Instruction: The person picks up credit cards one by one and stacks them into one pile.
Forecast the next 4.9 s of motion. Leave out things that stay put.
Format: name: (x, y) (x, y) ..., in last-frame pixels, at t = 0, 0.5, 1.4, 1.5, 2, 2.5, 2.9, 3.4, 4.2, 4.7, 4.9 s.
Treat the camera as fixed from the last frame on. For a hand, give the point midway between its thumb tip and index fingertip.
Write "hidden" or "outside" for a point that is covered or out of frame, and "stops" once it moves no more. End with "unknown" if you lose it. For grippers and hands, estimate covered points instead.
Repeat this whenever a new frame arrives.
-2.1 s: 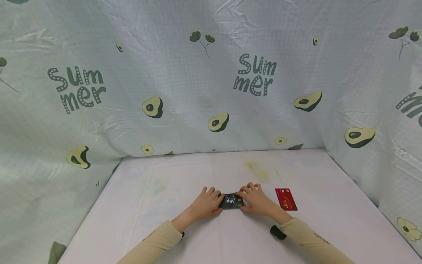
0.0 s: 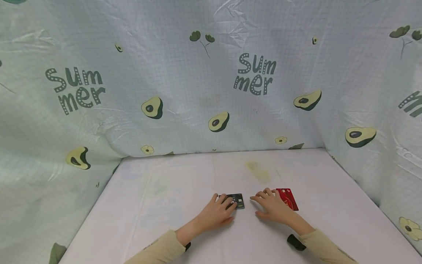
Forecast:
left hand: (232, 211) (246, 216) (286, 225) (288, 225) (285, 224) (278, 210) (276, 200) (275, 198) (275, 200) (276, 198) (275, 195)
right hand: (250, 205) (266, 205) (290, 195) (289, 195) (287, 194) (290, 199) (290, 205) (287, 200) stops

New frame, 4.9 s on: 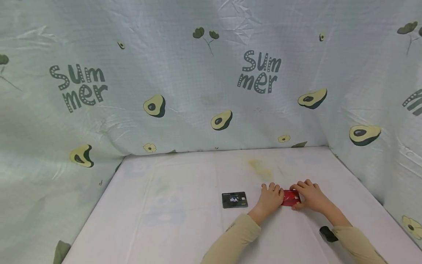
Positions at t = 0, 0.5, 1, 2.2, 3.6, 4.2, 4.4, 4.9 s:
red VIP credit card: (289, 198) (290, 198) (288, 199) (279, 199) (256, 203) (249, 201) (247, 201) (243, 198)
left hand: (278, 194) (279, 192) (277, 195) (269, 198) (245, 203) (237, 203) (235, 202) (230, 199)
right hand: (289, 199) (291, 199) (290, 201) (280, 200) (261, 203) (254, 202) (252, 200) (248, 198)

